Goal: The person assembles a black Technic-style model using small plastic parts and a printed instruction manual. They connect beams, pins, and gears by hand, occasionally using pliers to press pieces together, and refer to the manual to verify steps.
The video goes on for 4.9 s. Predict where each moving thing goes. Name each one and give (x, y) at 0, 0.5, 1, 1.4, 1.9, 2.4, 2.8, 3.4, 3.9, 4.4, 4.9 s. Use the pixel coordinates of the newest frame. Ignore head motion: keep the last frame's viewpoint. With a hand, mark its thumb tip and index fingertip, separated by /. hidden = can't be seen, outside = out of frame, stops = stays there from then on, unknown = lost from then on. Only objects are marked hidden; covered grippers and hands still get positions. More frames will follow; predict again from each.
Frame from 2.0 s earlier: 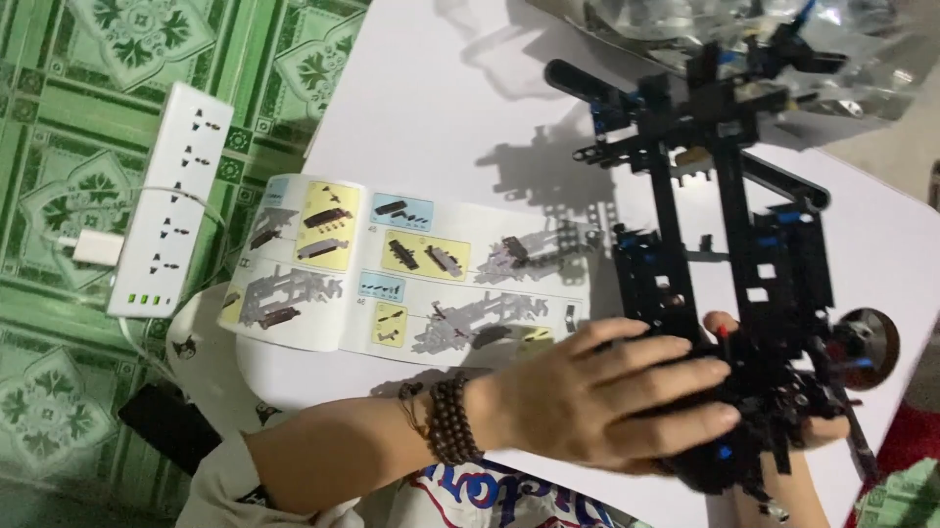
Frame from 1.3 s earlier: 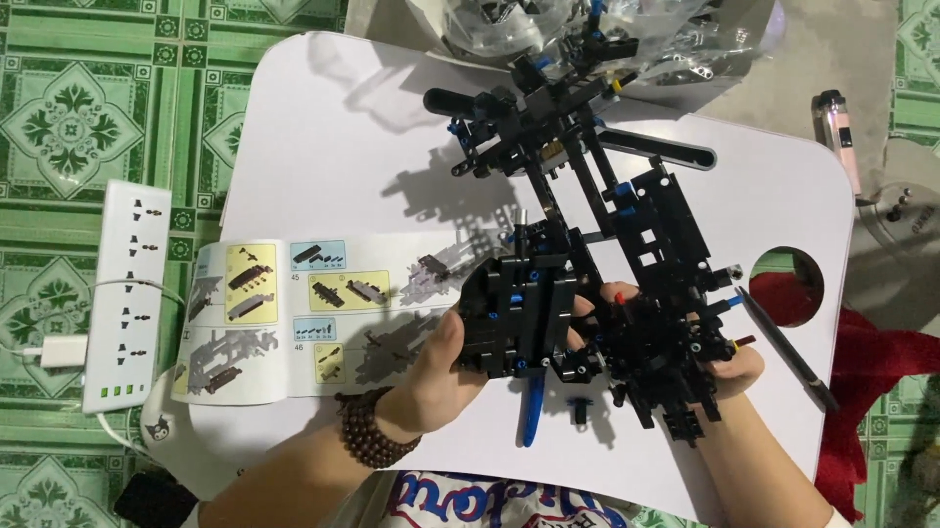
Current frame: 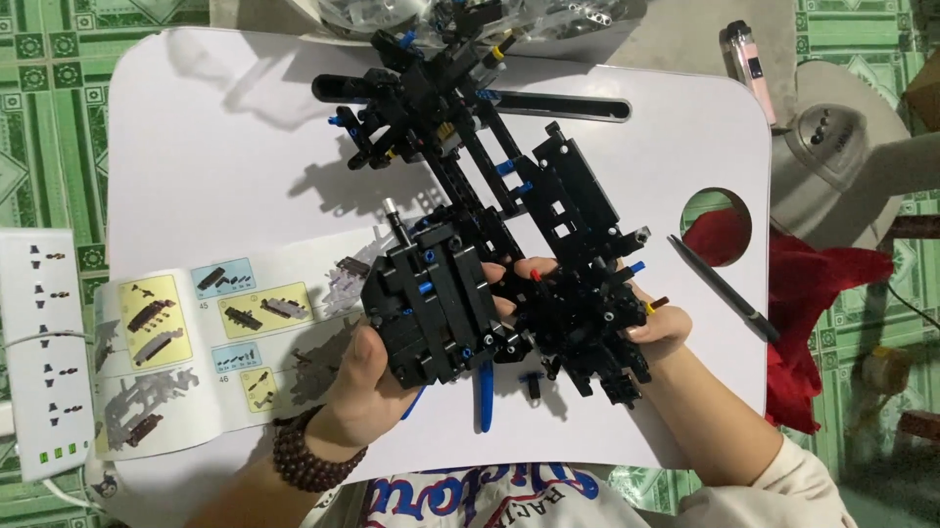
black panel subassembly with blue pins: (432, 308) (475, 323) (481, 330) (487, 332) (519, 355) (501, 427) (495, 441) (510, 460) (553, 420) (583, 403) (614, 398)
left hand: (371, 329)/(470, 260) (459, 385)/(484, 281) (457, 384)/(483, 279) (483, 401)/(498, 268) (519, 418)/(531, 274) (521, 522)/(523, 331) outside/(519, 358) outside/(546, 370) (582, 504)/(554, 350) (561, 417)/(553, 377) (564, 431)/(561, 368)
right hand: (597, 284)/(556, 256) (633, 339)/(549, 265) (623, 359)/(557, 249) (634, 328)/(644, 248) (669, 360)/(688, 314) (561, 402)/(543, 379) (558, 402)/(549, 397) (553, 410)/(541, 394) (537, 388)/(495, 340) (607, 374)/(533, 326) (696, 374)/(564, 322)

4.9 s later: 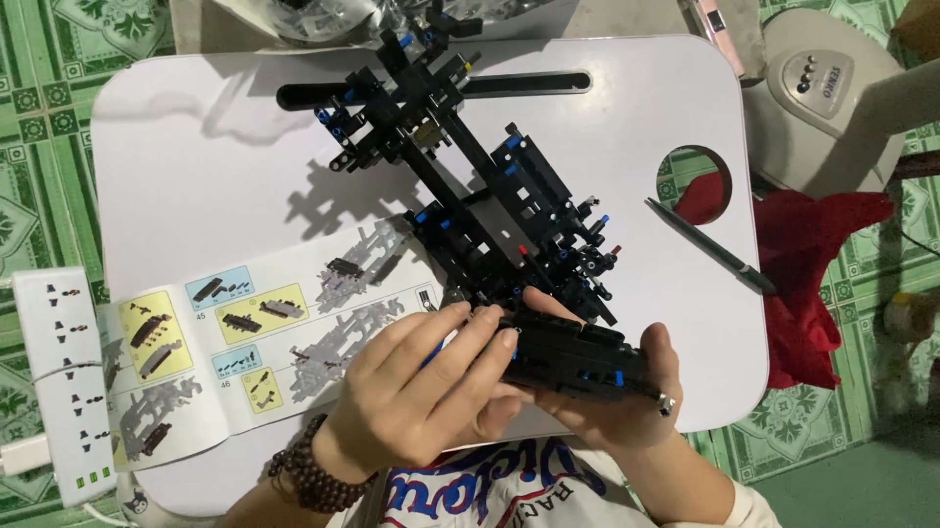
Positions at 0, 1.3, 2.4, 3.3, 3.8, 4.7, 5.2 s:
black panel subassembly with blue pins: (573, 361) (551, 406) (498, 403) (486, 391) (493, 372) (493, 357) (568, 356)
left hand: (516, 396)/(512, 336) (462, 406)/(500, 378) (441, 364)/(439, 366) (462, 357)/(442, 352) (467, 358)/(458, 339) (455, 326)/(455, 309) (321, 183)/(319, 180)
right hand: (658, 329)/(528, 296) (599, 321)/(500, 351) (505, 490)/(493, 323) (507, 437)/(450, 388) (528, 408)/(461, 365) (518, 372)/(458, 381) (611, 426)/(535, 334)

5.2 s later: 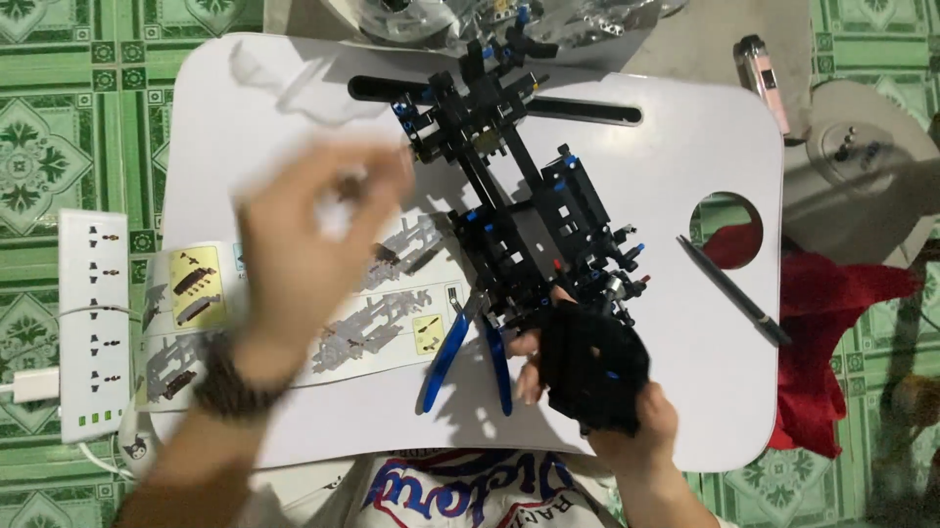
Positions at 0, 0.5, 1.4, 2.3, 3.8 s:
black panel subassembly with blue pins: (592, 367) (675, 420) (623, 434) (556, 455) (403, 441)
left hand: (402, 164)/(402, 160) outside (230, 327)/(228, 331) (347, 365)/(341, 333) (420, 508)/(369, 391)
right hand: (628, 438)/(560, 342) (755, 456)/(619, 351) (681, 462)/(569, 368) (617, 467)/(515, 384) (472, 438)/(466, 395)

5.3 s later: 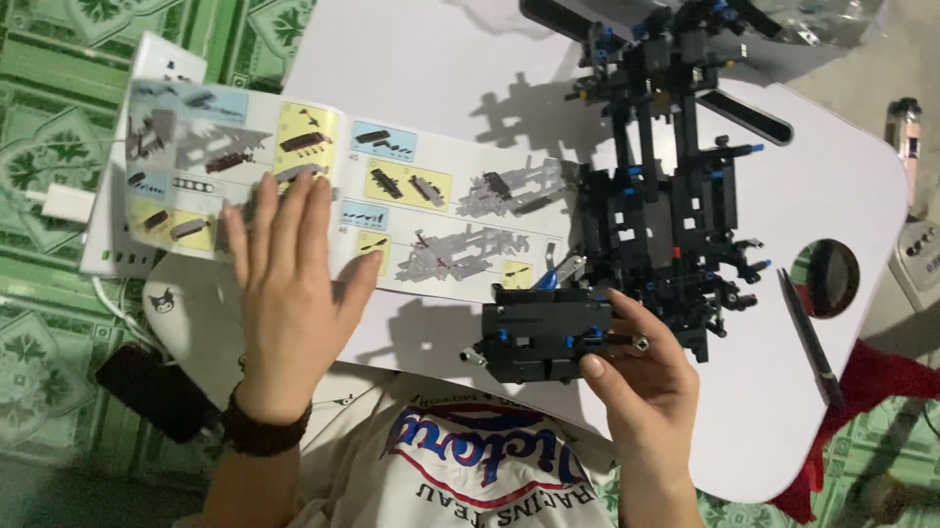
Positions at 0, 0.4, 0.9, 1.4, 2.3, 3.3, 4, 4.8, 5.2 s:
black Technic model chassis: (661, 177) (661, 177) (661, 177) (661, 177) (661, 177) (661, 177) (661, 177) (661, 177) (676, 191)
black panel subassembly with blue pins: (546, 336) (552, 348) (564, 358) (572, 394) (650, 386) (732, 302) (717, 303) (725, 299) (736, 292)
left hand: (382, 253)/(328, 182) (395, 245)/(347, 167) (357, 218)/(362, 197) outside (631, 451)/(673, 330) (716, 359)/(746, 263) (711, 352)/(736, 266) (711, 351)/(732, 261) (735, 340)/(731, 257)
right hand: (588, 362)/(617, 300) (594, 370)/(621, 309) (606, 379)/(631, 321) (625, 409)/(635, 344) (675, 408)/(711, 358) (801, 291)/(815, 254) (781, 288)/(776, 264) (756, 340)/(766, 268) (758, 372)/(785, 256)

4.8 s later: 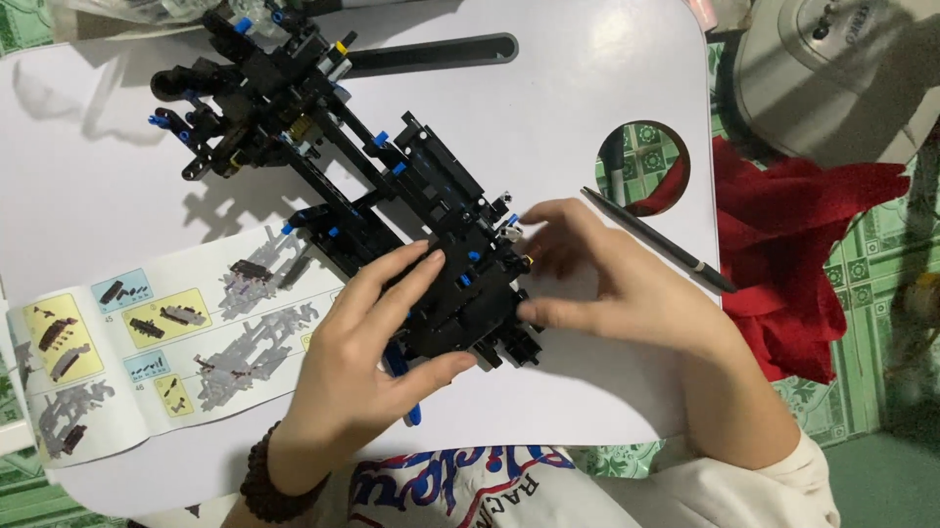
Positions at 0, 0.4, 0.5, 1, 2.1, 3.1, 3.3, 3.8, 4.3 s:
black Technic model chassis: (367, 198) (387, 195) (387, 194) (394, 201) (378, 189) stops
black panel subassembly with blue pins: (455, 298) (433, 302) (427, 305) (424, 309) (401, 308) (380, 307) (384, 304) (386, 301) (377, 299)
left hand: (467, 359)/(441, 256) (436, 364)/(424, 261) (424, 372)/(416, 264) (420, 359)/(416, 265) (380, 363)/(411, 276) (375, 364)/(384, 274) (375, 360)/(391, 270) (381, 356)/(389, 269) (391, 360)/(382, 270)
right hand: (527, 313)/(519, 223) (523, 357)/(516, 207) (524, 367)/(521, 208) (506, 348)/(528, 206) (490, 298)/(497, 286) (508, 317)/(503, 277) (503, 313)/(492, 286) (498, 302)/(494, 287) (513, 317)/(517, 299)

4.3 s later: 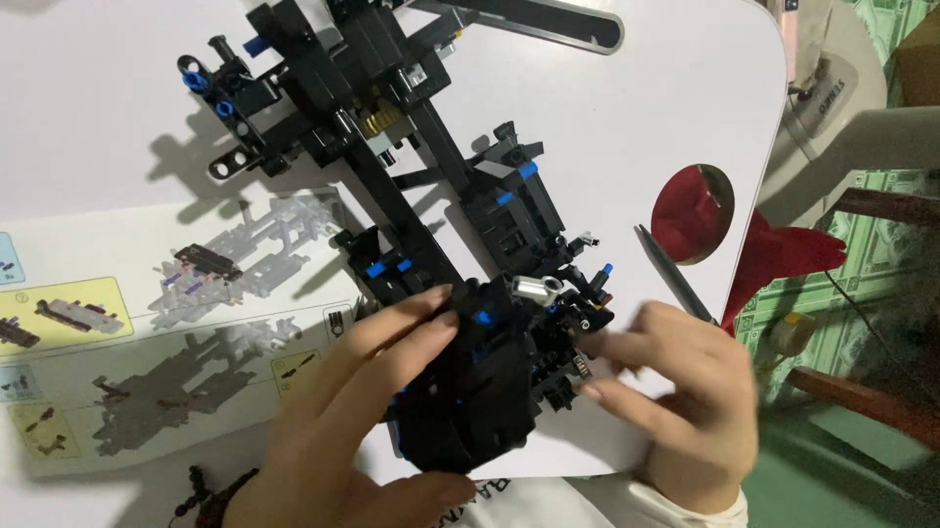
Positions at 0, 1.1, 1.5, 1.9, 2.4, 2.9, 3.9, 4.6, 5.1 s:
black panel subassembly with blue pins: (470, 378) (190, 365) (190, 365) (190, 365) (190, 365) (190, 365) (190, 365) (163, 403) outside
left hand: (483, 464)/(460, 322) (559, 397)/(532, 383) (538, 405)/(526, 383) (534, 401)/(512, 407) (531, 383)/(521, 388) (528, 396)/(546, 380) (518, 432)/(522, 414) (213, 466)/(35, 401) (84, 469)/outside
right hand: (589, 387)/(593, 364) (543, 412)/(554, 412) (540, 409)/(550, 414) (541, 412)/(550, 410) (539, 412)/(554, 417) (536, 413)/(558, 419) (555, 392)/(551, 395) (516, 466)/(515, 467) (479, 463)/(484, 447)

